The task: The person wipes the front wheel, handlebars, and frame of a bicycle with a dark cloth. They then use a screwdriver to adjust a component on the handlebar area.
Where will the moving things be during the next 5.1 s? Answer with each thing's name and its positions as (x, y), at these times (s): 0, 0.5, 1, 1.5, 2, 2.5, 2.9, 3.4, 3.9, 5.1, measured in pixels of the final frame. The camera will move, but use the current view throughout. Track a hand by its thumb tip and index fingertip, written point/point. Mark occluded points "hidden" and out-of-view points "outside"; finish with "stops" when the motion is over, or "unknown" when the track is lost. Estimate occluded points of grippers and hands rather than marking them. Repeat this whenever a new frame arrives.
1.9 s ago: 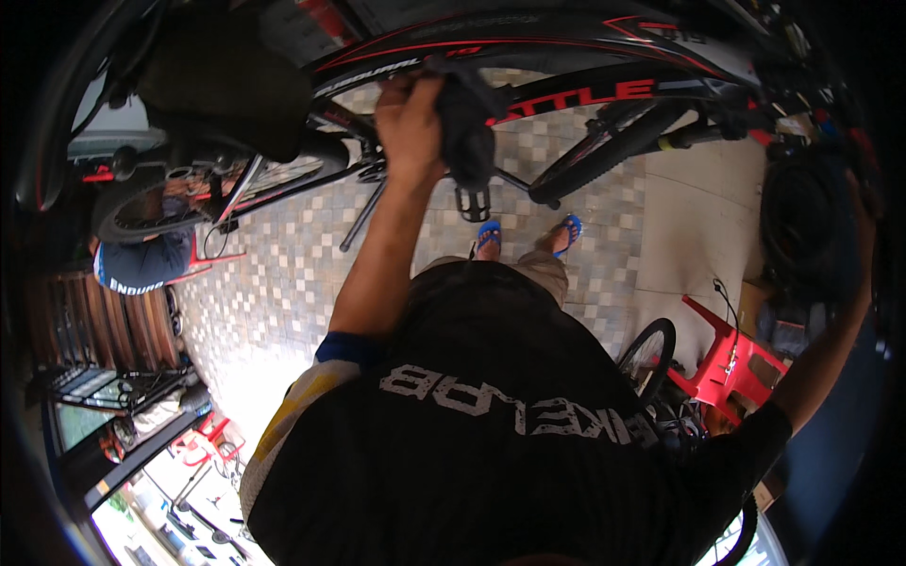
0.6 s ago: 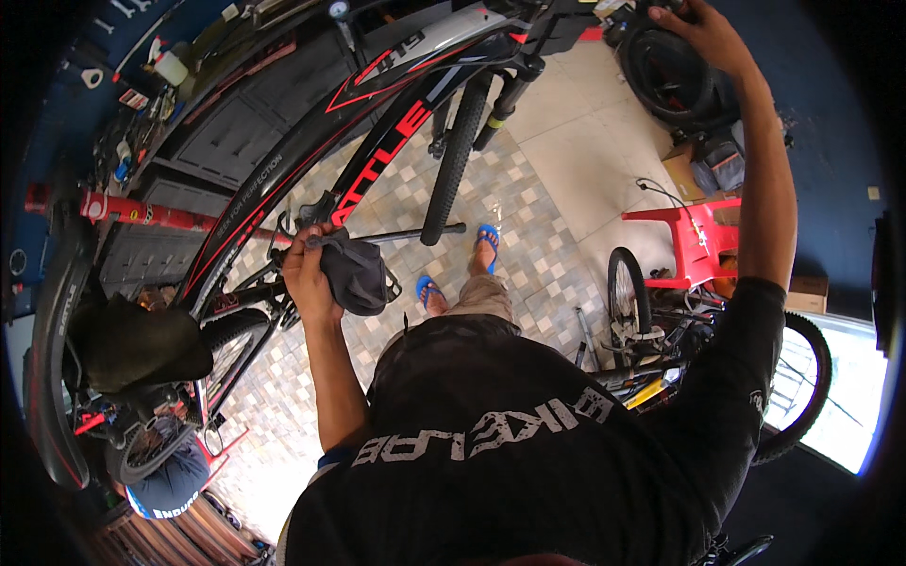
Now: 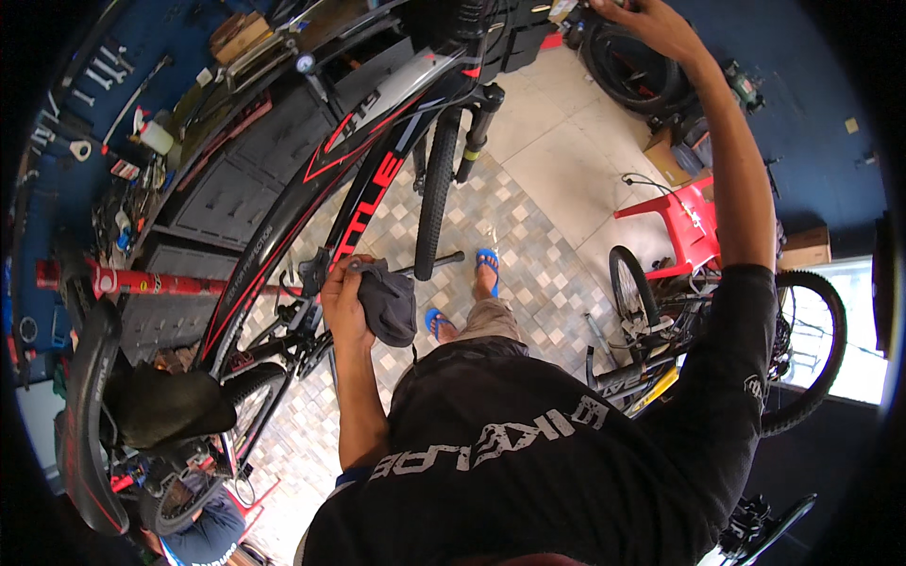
dark cloth: (388, 304) (395, 296) (457, 275) (554, 194) (634, 173) (571, 70) (545, 25) (498, 44) hidden hidden
black and red mountain bike: (354, 163) (357, 154) (368, 139) (407, 87) (420, 76) (490, 19) (491, 16) (505, 10) (448, 85) (432, 80)
left hand: (354, 265)/(362, 259) (365, 253)/(374, 250) (452, 222)/(461, 225) (587, 146)/(592, 149) (657, 146)/(654, 152) (597, 33)/(595, 35) (570, 5)/outside (686, 17)/(688, 10) (611, 55)/(640, 16) (559, 2)/(556, 32)
right hand: (591, 0)/(627, 7) (597, 25)/outside (580, 22)/(622, 14) (581, 33)/outside (593, 37)/outside (693, 62)/(661, 25) (606, 14)/outside (522, 19)/(498, 13) outside outside

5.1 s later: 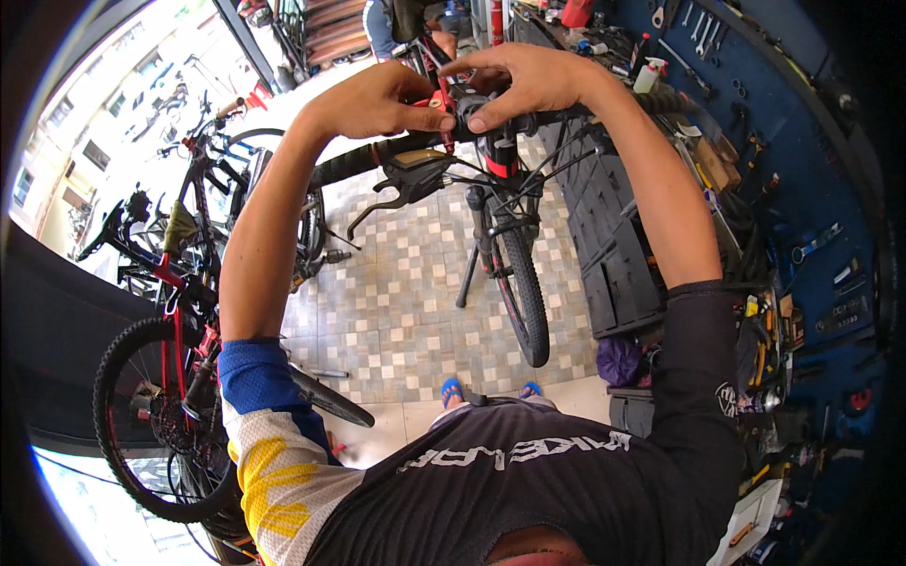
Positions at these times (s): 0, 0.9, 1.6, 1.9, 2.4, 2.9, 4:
dark cloth: hidden hidden (746, 359) (746, 359) (746, 359) (746, 359) (764, 344)
left hand: (445, 131)/(423, 125) (416, 96)/(410, 102) (498, 320)/(502, 307) (597, 392)/(599, 385) (661, 431)/(666, 424) (667, 437)/(672, 428) (655, 434)/(662, 425)
right hand: (477, 132)/(453, 84) (454, 105)/(459, 88) (671, 371)/(682, 364) (709, 445)/(713, 442) (725, 473)/(733, 470) (749, 442)/(753, 448) (736, 374)/(748, 366)

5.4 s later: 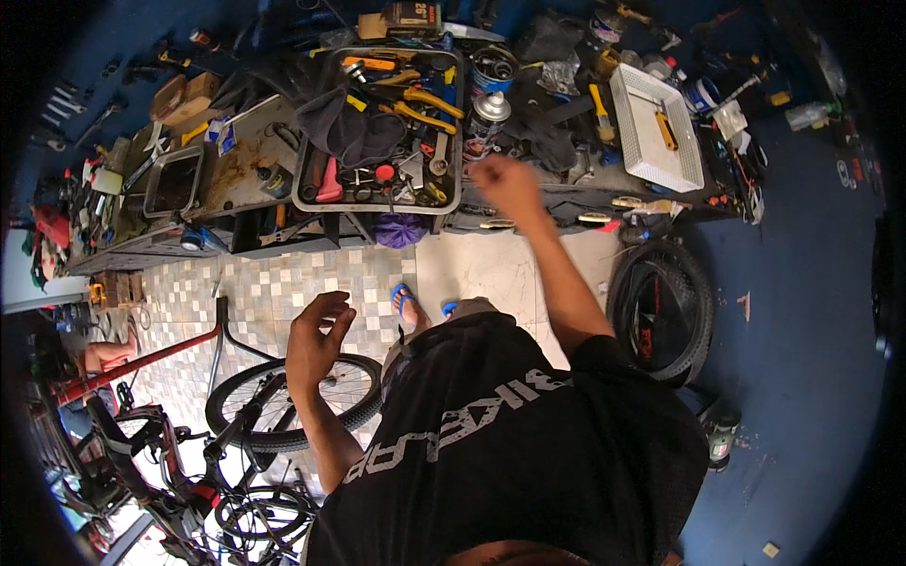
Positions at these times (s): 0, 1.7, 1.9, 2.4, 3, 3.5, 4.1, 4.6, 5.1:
black and red mountain bike: (191, 492) (207, 503) (202, 499) (207, 498) (206, 496) (191, 492) (183, 494) (174, 507) (174, 518)
left hand: (354, 311)/(346, 295) outside outside outside outside outside outside outside outside
right hand: (471, 176)/(474, 172) outside outside outside outside outside outside outside outside

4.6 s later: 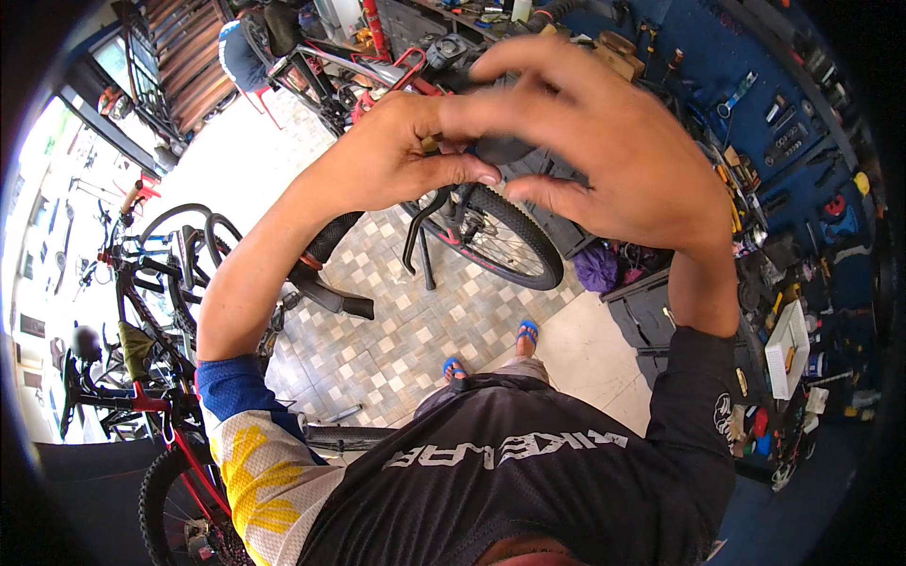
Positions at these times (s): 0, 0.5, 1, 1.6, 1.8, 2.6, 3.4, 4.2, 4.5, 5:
black and red mountain bike: (418, 82) (400, 84) (408, 78) (467, 141) (463, 141) (403, 83) (423, 101) (411, 102) (403, 97) (410, 89)
blue and black screwdriver: (503, 147) (498, 141) (511, 154) (556, 114) (553, 114) (533, 97) (483, 152) (501, 141) stops
left hand: (481, 180)/(483, 139) (485, 192)/(479, 141) (496, 192)/(496, 120) (453, 93)/(466, 76) (451, 94)/(464, 74) (474, 126)/(495, 102) (460, 162)/(494, 136) (473, 172)/(502, 136) (480, 164)/(481, 130) (479, 165)/(495, 131)
right hand: (514, 175)/(499, 125) (511, 177)/(517, 131) (513, 177)/(509, 114) (540, 133)/(561, 92) (538, 131)/(563, 92) (502, 94)/(566, 87) (496, 161)/(506, 131) (518, 174)/(496, 158) (498, 166)/(529, 125) (501, 160)/(521, 129)

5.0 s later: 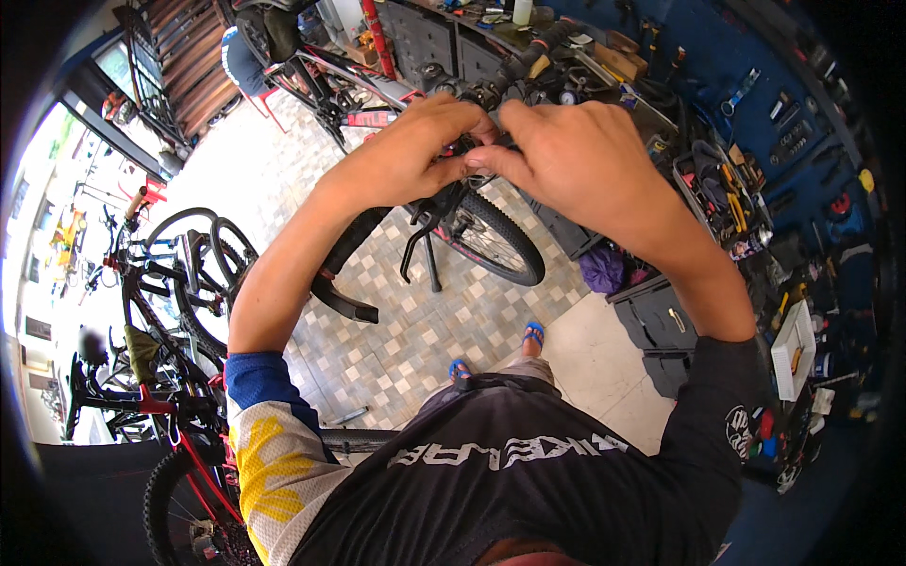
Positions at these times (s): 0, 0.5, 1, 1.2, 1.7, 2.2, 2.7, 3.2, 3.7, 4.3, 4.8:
black and red mountain bike: (403, 96) (391, 93) (403, 93) (399, 95) (397, 93) (438, 144) (443, 152) (446, 155) (448, 161) (437, 140) (438, 132)
blue and black screwdriver: (498, 141) (493, 142) (498, 130) (491, 141) (489, 154) (518, 181) (509, 197) (508, 223) (510, 204) (495, 203) (525, 176)
left hand: (474, 171)/(489, 136) (482, 168)/(490, 127) (480, 177)/(492, 140) (480, 170)/(486, 135) (472, 166)/(493, 128) (415, 112)/(439, 94) (434, 122)/(458, 109) (440, 127)/(465, 115) (438, 125)/(465, 113) (421, 198)/(434, 158) (419, 192)/(441, 150)
right hand: (495, 165)/(515, 134) (495, 170)/(510, 130) (493, 192)/(491, 146) (510, 168)/(502, 135) (514, 171)/(500, 158) (543, 198)/(521, 164) (521, 214)/(510, 179) (516, 246)/(511, 214) (502, 237)/(524, 194) (511, 233)/(516, 203) (532, 164)/(525, 148)

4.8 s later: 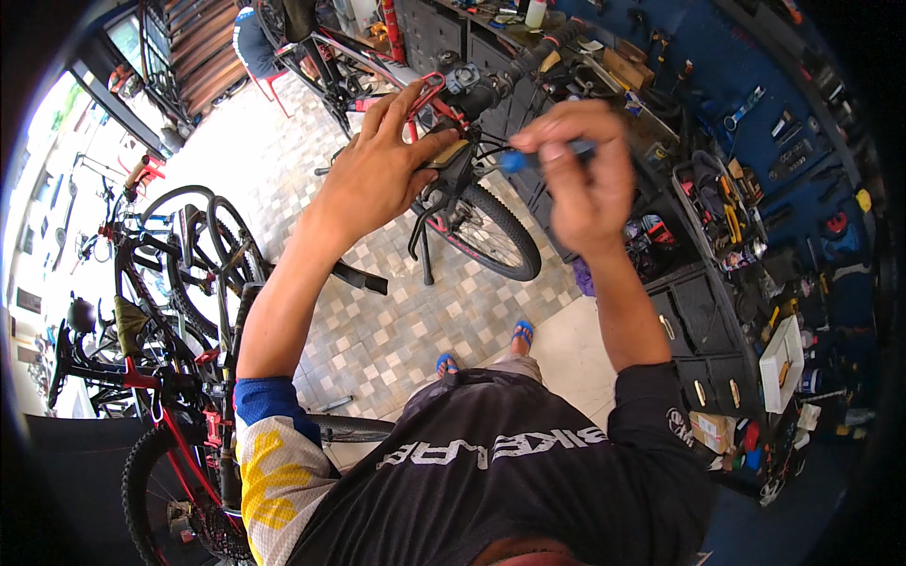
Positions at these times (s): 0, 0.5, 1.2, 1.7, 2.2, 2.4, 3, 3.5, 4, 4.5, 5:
black and red mountain bike: (453, 113) (448, 116) (448, 113) (447, 112) (446, 108) (449, 126) (461, 115) (450, 101) (464, 101) (480, 115) (482, 134)
black and gold shifter cover: (450, 156) (447, 159) (443, 163) (433, 165) (452, 151) (506, 140) (674, 247) (744, 319) (728, 297) hidden hidden
yellow-handled paintbrush: hidden hidden hidden hidden hidden hidden (771, 325) (771, 325) (771, 325) (762, 292) (730, 215)
left hand: (429, 170)/(454, 130) (428, 175)/(416, 155) (428, 173)/(422, 147) (417, 176)/(424, 150) (415, 173)/(426, 130) (376, 163)/(382, 112) (279, 191)/(278, 171) (318, 189)/(293, 203) (368, 201)/(339, 251) (351, 222)/(305, 214) (425, 209)/(397, 224)
right hand: (545, 145)/(541, 129) (474, 165)/(468, 137) (473, 186)/(450, 144) (461, 201)/(441, 151) (475, 192)/(454, 137) (519, 183)/(504, 124) (662, 265)/(677, 229) (731, 324)/(743, 310) (723, 300)/(729, 287) (770, 321)/(773, 327) (717, 211)/(716, 198)

